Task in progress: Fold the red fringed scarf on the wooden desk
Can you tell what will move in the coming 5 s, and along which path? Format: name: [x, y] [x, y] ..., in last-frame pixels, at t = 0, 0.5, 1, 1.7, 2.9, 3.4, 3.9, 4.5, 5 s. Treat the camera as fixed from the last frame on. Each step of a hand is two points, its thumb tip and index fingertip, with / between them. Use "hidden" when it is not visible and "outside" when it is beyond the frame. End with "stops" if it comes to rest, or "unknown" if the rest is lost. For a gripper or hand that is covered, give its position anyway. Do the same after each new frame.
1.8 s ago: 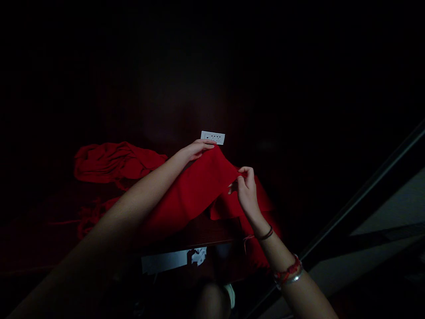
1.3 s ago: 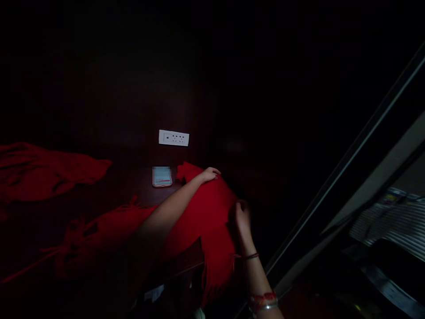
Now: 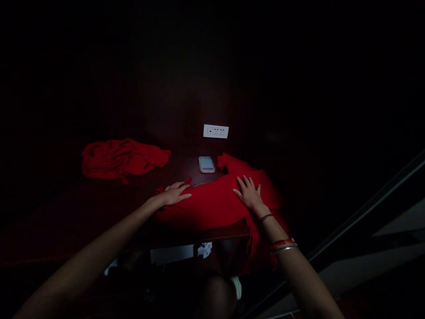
red fringed scarf: [209, 206] [203, 207] [196, 206] [197, 200] [193, 199] [199, 197] [199, 196] [200, 195] [196, 194]
left hand: [190, 195]/[189, 186] [193, 193]/[193, 191] [187, 185]/[181, 190] [182, 183]/[179, 177] [171, 170]/[173, 170] [183, 176]/[186, 167] [185, 177]/[189, 174] [188, 181]/[191, 174] [178, 178]/[183, 175]
right hand: [234, 188]/[238, 177] [215, 179]/[213, 176] [206, 187]/[204, 186] [217, 178]/[213, 174] [195, 199]/[192, 191] [214, 178]/[211, 174] [200, 184]/[193, 183] [205, 175]/[203, 173] [201, 184]/[199, 186]

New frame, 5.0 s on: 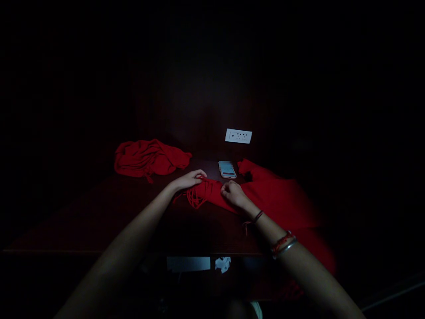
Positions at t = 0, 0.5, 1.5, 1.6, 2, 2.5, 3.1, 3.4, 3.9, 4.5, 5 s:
red fringed scarf: [219, 200] [220, 198] [219, 196] [219, 197] [219, 196] [220, 197] [220, 196] [222, 199] [222, 200] [227, 203] [231, 205]
left hand: [202, 182]/[206, 179] [205, 182]/[212, 173] [207, 181]/[206, 178] [206, 176]/[205, 175] [211, 186]/[214, 181] [212, 191]/[213, 188] [213, 184]/[210, 185] [202, 199]/[204, 198] [193, 203]/[194, 205] [191, 214]/[189, 216] [221, 200]/[224, 194]
right hand: [224, 190]/[222, 192] [224, 183]/[222, 184] [225, 185]/[222, 187] [225, 185]/[222, 186] [225, 185]/[223, 186] [223, 187]/[221, 185] [226, 189]/[223, 188] [231, 209]/[228, 204] [250, 219]/[242, 214] [256, 219]/[249, 212] [254, 219]/[253, 218]

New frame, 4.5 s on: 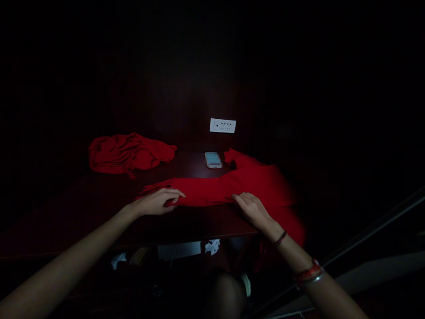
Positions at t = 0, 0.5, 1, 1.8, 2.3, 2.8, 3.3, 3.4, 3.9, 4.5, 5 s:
left hand: [176, 205]/[174, 207] [206, 189]/[210, 184] [206, 194]/[213, 186] [215, 176]/[216, 178] [228, 182]/[228, 177] [227, 174]/[228, 177] [195, 182]/[194, 177] [188, 181]/[187, 177] [182, 178]/[180, 179] [179, 174]/[179, 176] [179, 174]/[180, 178]
right hand: [238, 204]/[232, 198] [237, 204]/[236, 203] [235, 210]/[234, 210] [237, 211]/[232, 210] [235, 210]/[231, 208] [238, 206]/[235, 205] [237, 208]/[233, 208] [237, 209]/[233, 208] [216, 209]/[212, 209] [206, 202]/[202, 197] [197, 203]/[196, 204]

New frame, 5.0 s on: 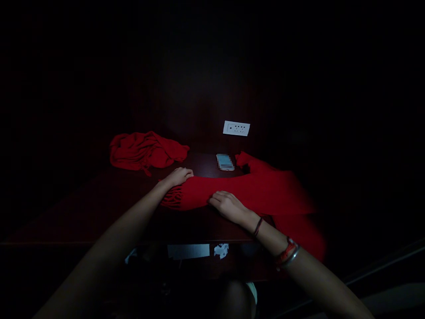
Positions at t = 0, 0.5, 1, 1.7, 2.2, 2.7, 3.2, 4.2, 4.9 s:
red fringed scarf: [229, 190] [231, 193] [232, 193] [233, 195] [234, 196] [236, 195] [236, 196] [231, 195] [230, 195]
left hand: [193, 175]/[193, 178] [195, 178]/[196, 176] [194, 181]/[195, 176] [192, 180]/[194, 177] [188, 182]/[191, 175] [188, 172]/[191, 173] [191, 174]/[194, 174] [191, 211]/[197, 203] [177, 211]/[192, 204]
right hand: [212, 204]/[211, 205] [205, 211]/[202, 211] [208, 199]/[204, 200] [194, 195]/[194, 197] [193, 199]/[190, 195] [190, 200]/[187, 197] [188, 210]/[188, 213] [224, 217]/[217, 203] [223, 216]/[217, 204]

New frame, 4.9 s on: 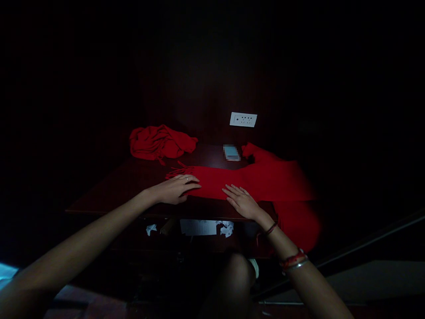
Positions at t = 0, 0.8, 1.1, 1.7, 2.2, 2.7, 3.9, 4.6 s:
left hand: [188, 193]/[201, 188] [204, 187]/[205, 184] [203, 185]/[201, 185] [209, 185]/[214, 186] [206, 190]/[213, 180] unknown
right hand: [228, 199]/[222, 189] [232, 194]/[228, 185] [234, 191]/[230, 189] [232, 199]/[229, 200] [232, 200]/[228, 199] [223, 190]/[227, 180] [227, 204]/[224, 197] [196, 191]/[188, 187]

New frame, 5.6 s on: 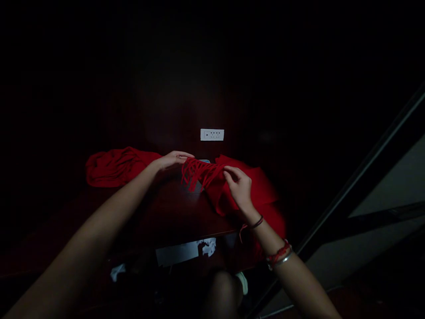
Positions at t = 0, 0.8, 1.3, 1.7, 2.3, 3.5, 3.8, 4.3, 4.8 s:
red fringed scarf: [222, 186] [238, 191] [240, 191] [241, 191] [240, 190] [194, 141] [175, 202] [182, 204] [171, 202]
left hand: [190, 163]/[195, 158] [220, 178]/[218, 177] [228, 182]/[227, 180] [230, 180]/[230, 177] [232, 177]/[228, 166] unknown
right hand: [228, 173]/[223, 169] [261, 178]/[264, 174] [264, 180]/[262, 180] [264, 181]/[262, 181] [252, 178]/[248, 166] [222, 140]/[219, 136] [190, 213]/[186, 210] [198, 201]/[198, 196] [211, 190]/[210, 188]

